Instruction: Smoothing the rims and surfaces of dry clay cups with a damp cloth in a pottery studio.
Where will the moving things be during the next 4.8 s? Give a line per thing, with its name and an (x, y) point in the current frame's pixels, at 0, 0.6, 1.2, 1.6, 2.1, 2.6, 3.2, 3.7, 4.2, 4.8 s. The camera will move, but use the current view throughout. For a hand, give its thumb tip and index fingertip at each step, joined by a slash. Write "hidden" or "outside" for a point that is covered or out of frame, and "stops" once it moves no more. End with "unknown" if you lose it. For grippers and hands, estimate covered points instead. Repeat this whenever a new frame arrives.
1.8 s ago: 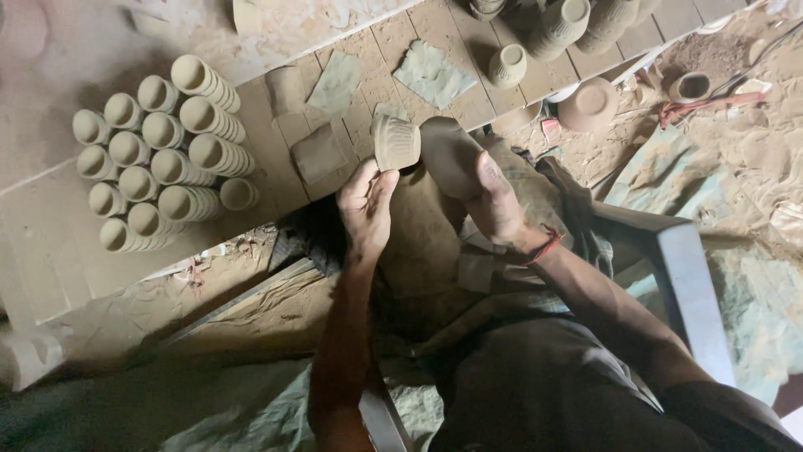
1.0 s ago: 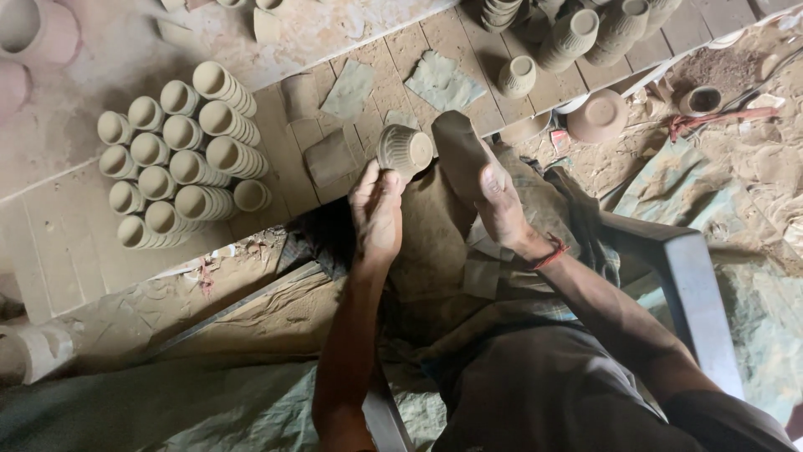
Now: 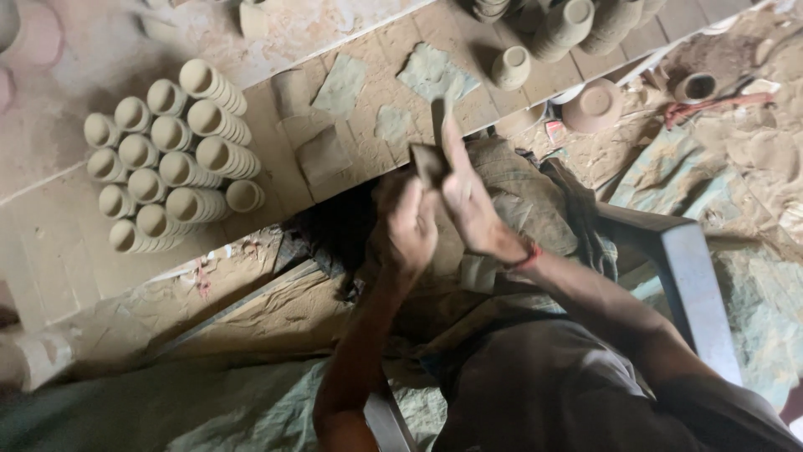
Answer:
small ribbed clay cup: (427, 164) (399, 152) (432, 172) (416, 159) (421, 156) (412, 170) (439, 164) (418, 141) (410, 148) (415, 159)
flat folded smoothing cloth: (440, 132) (430, 143) (449, 123) (439, 149) (471, 106) (425, 144) (446, 120) (439, 144) (445, 127) (438, 126)
left hand: (421, 186)/(422, 181) (429, 180)/(420, 165) (443, 186)/(435, 171) (435, 181)/(426, 164) (413, 174)/(422, 171) (410, 183)/(404, 161) (429, 191)/(427, 178) (426, 177)/(425, 165) (423, 168)/(423, 168) (438, 183)/(427, 173)
right hand: (450, 191)/(443, 118) (440, 194)/(428, 129) (450, 168)/(433, 111) (451, 184)/(436, 126) (507, 112)/(478, 107) (424, 216)/(421, 147) (452, 169)/(438, 101) (446, 193)/(445, 124) (446, 176)/(438, 111) (447, 177)/(426, 116)

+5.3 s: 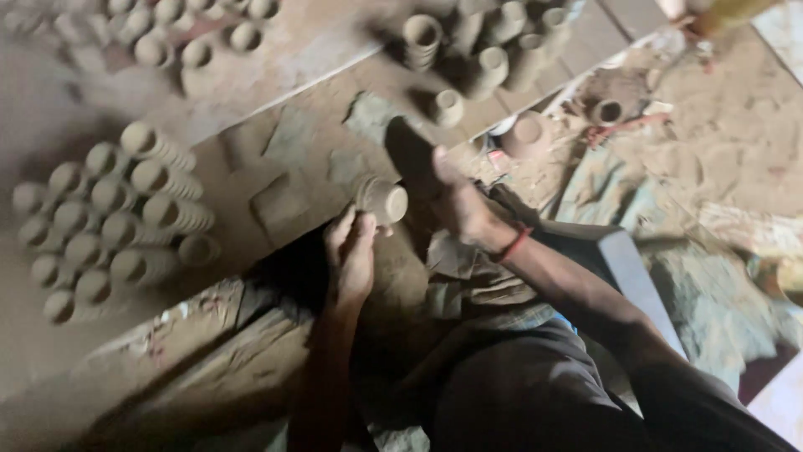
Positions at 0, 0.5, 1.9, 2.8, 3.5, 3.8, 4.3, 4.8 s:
small ribbed clay cup: (383, 201) (364, 195) (363, 194) (374, 202) (366, 195) (369, 193) (383, 206) (405, 205)
flat folded smoothing cloth: (412, 154) (396, 180) (416, 172) (395, 161) (396, 180) (381, 190) (383, 173) (390, 156)
left hand: (369, 217)/(377, 217) (349, 212)/(360, 200) (357, 210)/(360, 200) (374, 229)/(366, 213) (364, 214)/(366, 203) (377, 223)/(371, 209) (396, 228)/(394, 207) (409, 227)/(400, 211)
right hand: (439, 150)/(406, 150) (407, 228)/(403, 171) (418, 219)/(411, 159) (428, 155)/(391, 148) (429, 190)/(419, 185) (395, 241)/(386, 176) (395, 213)/(379, 155) (419, 150)/(388, 140)

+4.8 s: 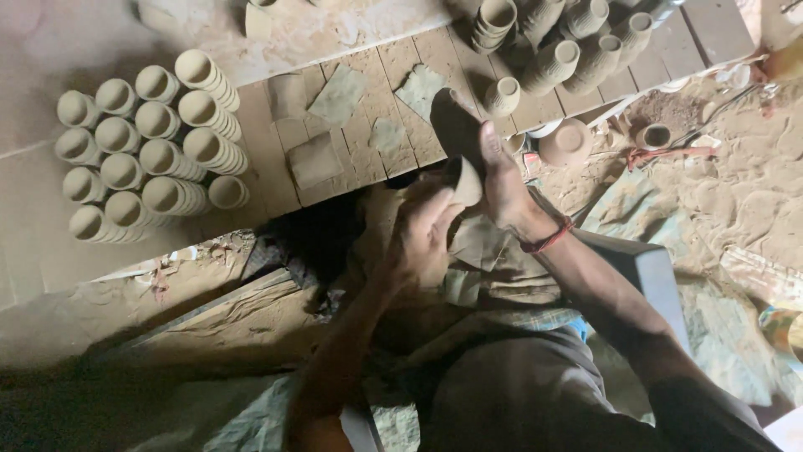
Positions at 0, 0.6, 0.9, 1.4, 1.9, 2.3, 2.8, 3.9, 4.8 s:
small ribbed clay cup: (462, 181) (428, 165) (417, 154) (399, 152) (446, 175) (412, 168) (410, 172) (417, 166) hidden
flat folded smoothing cloth: (457, 127) (452, 153) (457, 152) (437, 142) (455, 131) (470, 152) (438, 127) (444, 139) (454, 128)
left hand: (460, 204)/(455, 186) (418, 182)/(416, 178) (412, 182)/(408, 168) (404, 177)/(409, 166) (446, 196)/(444, 180) (407, 186)/(409, 185) (406, 196)/(404, 175) (422, 192)/(423, 176) (425, 187)/(423, 185)
right hand: (492, 126)/(457, 110) (485, 162)/(459, 152) (456, 208)/(458, 143) (434, 202)/(428, 140) (480, 136)/(442, 117) (470, 192)/(472, 136) (427, 195)/(423, 128) (427, 206)/(432, 145) (436, 184)/(429, 130)

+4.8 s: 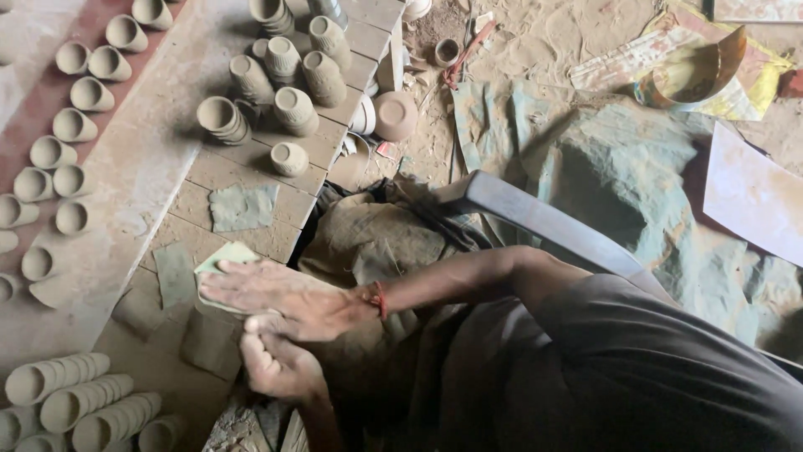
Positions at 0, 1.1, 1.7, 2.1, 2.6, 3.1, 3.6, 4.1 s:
small ribbed clay cup: hidden (240, 293) (249, 295) (264, 288) (240, 295) (261, 292) stops
flat folded smoothing cloth: (227, 271) (246, 290) (200, 280) (256, 260) (261, 296) (214, 278) (239, 276) (220, 275)
left hand: (259, 323)/(262, 315) (262, 320)/(254, 307) (273, 315)/(250, 307) (263, 304)/(265, 296) (248, 320)/(250, 306) (276, 314)/(268, 307) (265, 309)/(275, 299) (276, 312)/(266, 303)
right hand: (252, 326)/(210, 290) (279, 344)/(245, 294) (233, 308)/(193, 267) (279, 248)/(268, 248) (301, 353)/(264, 308) (240, 304)/(208, 267) (265, 277)/(236, 260) (246, 322)/(214, 256)

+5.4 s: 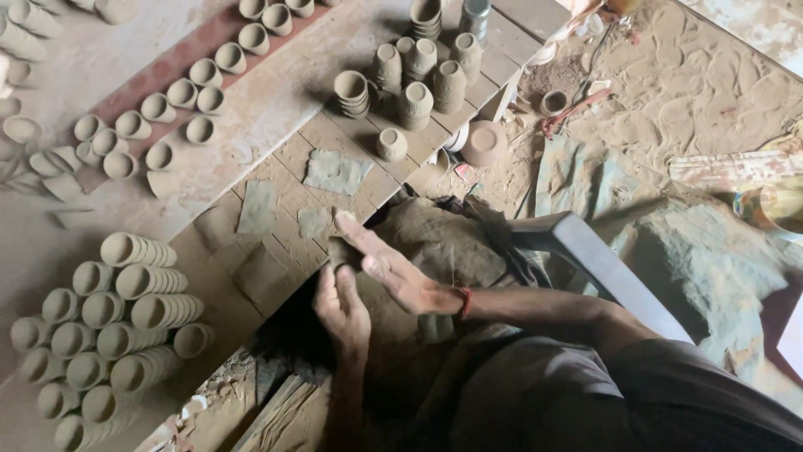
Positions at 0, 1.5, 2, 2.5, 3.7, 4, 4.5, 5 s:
small ribbed clay cup: (344, 254) (366, 253) (332, 251) (331, 254) (339, 250) (337, 249) (374, 247) (371, 249)
flat folded smoothing cloth: (349, 230) (339, 209) (349, 234) (333, 241) (365, 202) (340, 249) (347, 221) (360, 207)
left hand: (347, 268)/(345, 252) (360, 271)/(356, 258) (320, 270)/(330, 259) (326, 271)/(330, 262) (324, 268)/(331, 248) (340, 271)/(344, 265) (383, 272)/(370, 253) (371, 269)/(369, 265)
right hand: (368, 263)/(344, 220) (359, 219)/(331, 196) (377, 295)/(353, 240) (351, 283)/(334, 227) (396, 216)/(374, 205) (367, 291)/(348, 226) (368, 226)/(343, 195) (387, 194)/(361, 194)

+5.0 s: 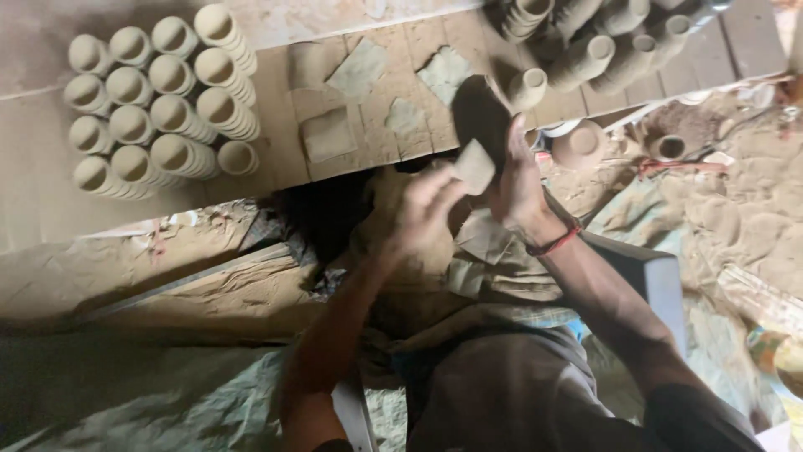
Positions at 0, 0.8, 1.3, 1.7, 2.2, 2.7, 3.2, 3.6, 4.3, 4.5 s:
small ribbed clay cup: (473, 167) (443, 143) (474, 166) (468, 144) (440, 155) (456, 147) (450, 143) (445, 154) (471, 165) (454, 159)
flat folded smoothing cloth: (482, 118) (486, 137) (479, 133) (478, 128) (508, 127) (488, 150) (485, 148) (479, 140) (494, 126) (485, 139)
left hand: (461, 186)/(460, 181) (425, 166)/(434, 159) (464, 168)/(465, 157) (477, 193)/(482, 194) (411, 160)/(436, 140) (433, 159)/(450, 139) (450, 172)/(455, 158) (449, 190)/(451, 165) (458, 189)/(463, 176) (433, 177)/(439, 167)
right hand: (523, 119)/(487, 105) (529, 143)/(490, 125) (520, 149)/(476, 141) (519, 130)/(471, 111) (552, 127)/(514, 108) (531, 146)/(487, 133) (522, 167)/(491, 123) (486, 192)/(481, 124) (538, 121)/(492, 107) (529, 139)/(495, 124)

